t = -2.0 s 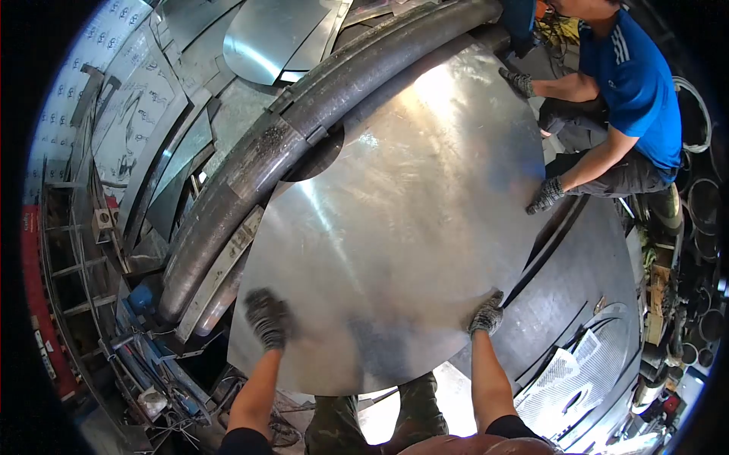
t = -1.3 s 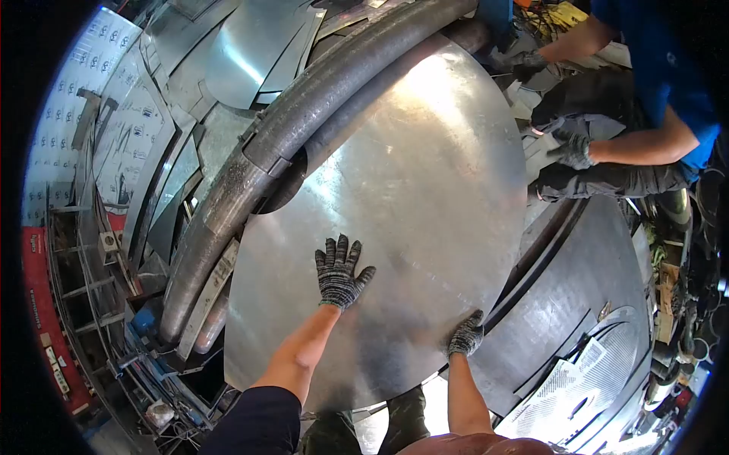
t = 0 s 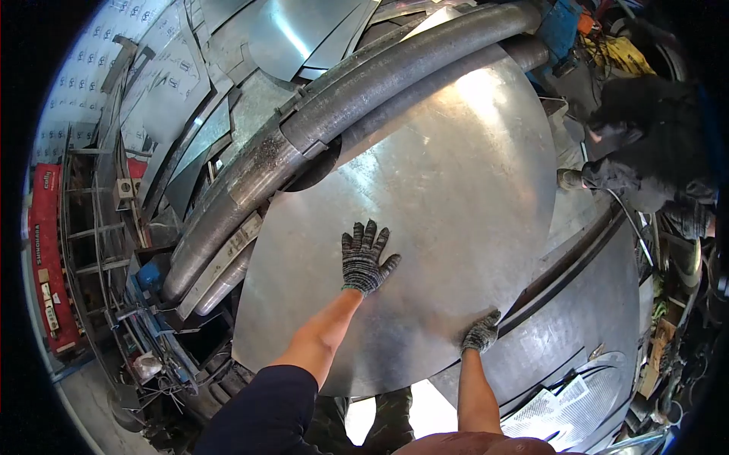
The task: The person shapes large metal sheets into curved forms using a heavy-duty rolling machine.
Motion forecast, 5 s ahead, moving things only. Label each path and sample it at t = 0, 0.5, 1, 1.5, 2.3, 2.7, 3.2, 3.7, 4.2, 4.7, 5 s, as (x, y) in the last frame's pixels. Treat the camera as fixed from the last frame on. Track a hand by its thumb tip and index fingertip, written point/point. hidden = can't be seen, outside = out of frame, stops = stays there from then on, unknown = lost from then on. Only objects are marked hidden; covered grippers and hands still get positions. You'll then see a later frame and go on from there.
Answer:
large curved-edge metal sheet: (408, 216) (406, 217) (407, 214) (413, 211) (420, 212) (418, 208) (409, 199) (414, 203) (414, 197) (417, 198) (414, 190)
right hand: (496, 312)/(485, 325) (502, 304)/(494, 317) (508, 295)/(498, 311) (513, 289)/(505, 302) (520, 279)/(509, 290) (518, 279)/(514, 288) (517, 280)/(516, 284) (525, 275)/(517, 284) (529, 267)/(518, 275) (534, 255)/(523, 269) (535, 250)/(524, 264)

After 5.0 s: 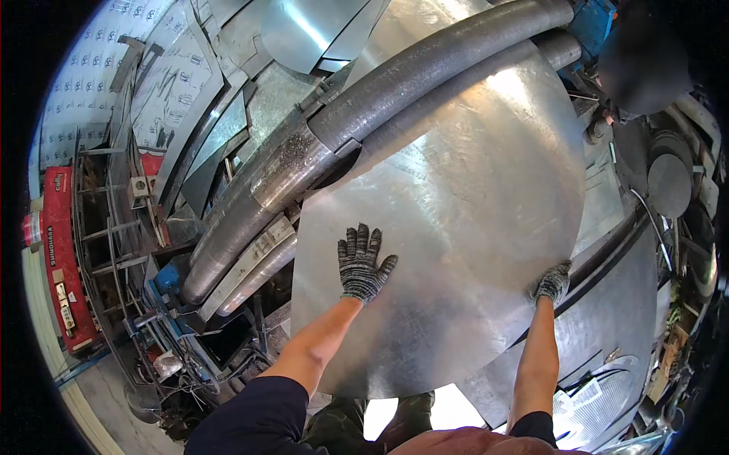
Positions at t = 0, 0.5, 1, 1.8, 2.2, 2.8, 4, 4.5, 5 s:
large curved-edge metal sheet: (451, 196) (451, 192) (442, 194) (445, 184) (449, 185) (450, 175) (449, 175) (431, 196) (424, 208)
left hand: (393, 258)/(376, 230) (395, 254)/(378, 228) (393, 242)/(376, 217) (315, 304)/(311, 306) (322, 310)/(319, 308) (331, 310)/(323, 312) (344, 306)/(329, 311) (347, 318)/(331, 305) (358, 338)/(355, 336)
right hand: (568, 259)/(555, 271) (571, 251)/(559, 263) (574, 226)/(564, 239) (570, 216)/(576, 220) (574, 210)/(579, 214) (574, 199)/(578, 204) (576, 181)/(583, 184) (535, 265)/(561, 258) (484, 314)/(520, 310)

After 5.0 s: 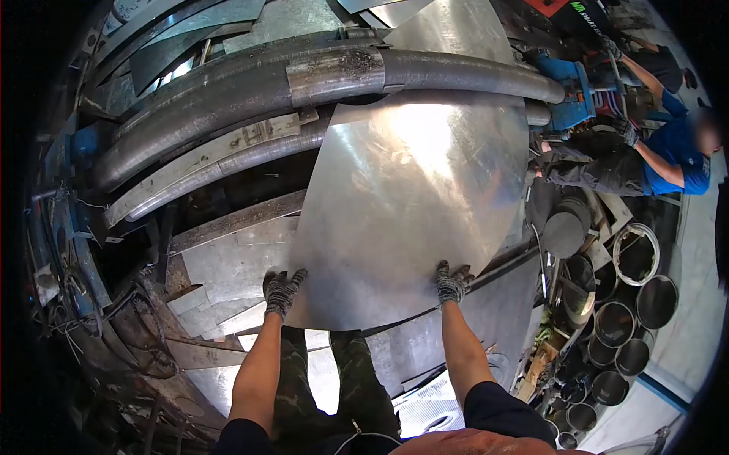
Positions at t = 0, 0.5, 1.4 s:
large curved-edge metal sheet: (419, 165) (414, 167) (442, 169)
left hand: (299, 276)/(291, 274) (300, 281)/(281, 270) (303, 297)/(277, 281)
right hand: (441, 265)/(469, 268) (451, 266)/(456, 288) (454, 272)/(456, 279)

